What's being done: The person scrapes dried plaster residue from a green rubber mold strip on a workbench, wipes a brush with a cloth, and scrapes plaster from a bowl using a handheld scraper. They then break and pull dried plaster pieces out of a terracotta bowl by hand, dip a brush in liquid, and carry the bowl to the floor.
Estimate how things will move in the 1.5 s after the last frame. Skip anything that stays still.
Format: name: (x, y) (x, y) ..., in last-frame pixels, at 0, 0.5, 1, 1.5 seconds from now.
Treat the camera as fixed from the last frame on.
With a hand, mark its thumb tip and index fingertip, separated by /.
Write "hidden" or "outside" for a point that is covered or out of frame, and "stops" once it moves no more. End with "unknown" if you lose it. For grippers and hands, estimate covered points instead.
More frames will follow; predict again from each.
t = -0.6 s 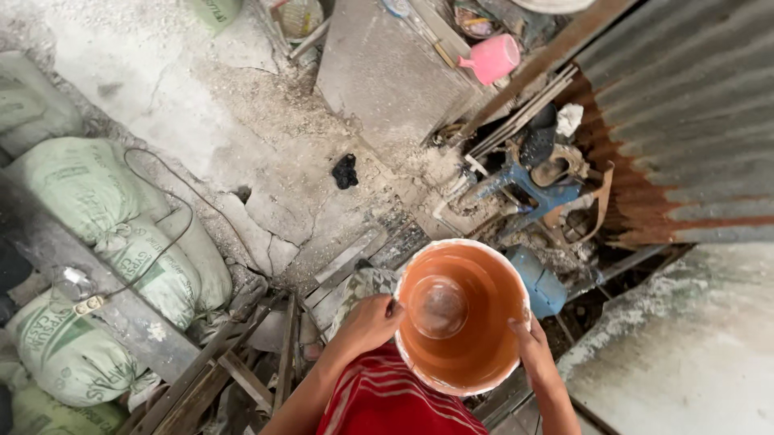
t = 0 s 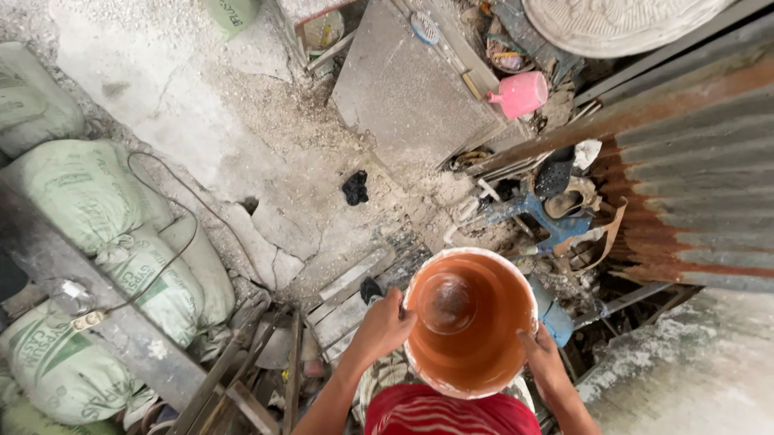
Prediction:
terracotta bowl with white rim: (469, 321) (418, 265) (369, 198) (355, 175)
left hand: (409, 312)/(396, 308) (380, 282)/(369, 277) (364, 219)/(354, 218) (358, 188)/(344, 189)
right hand: (520, 329)/(514, 312) (456, 251)/(457, 239) (404, 213)/(405, 209) (396, 209)/(392, 203)

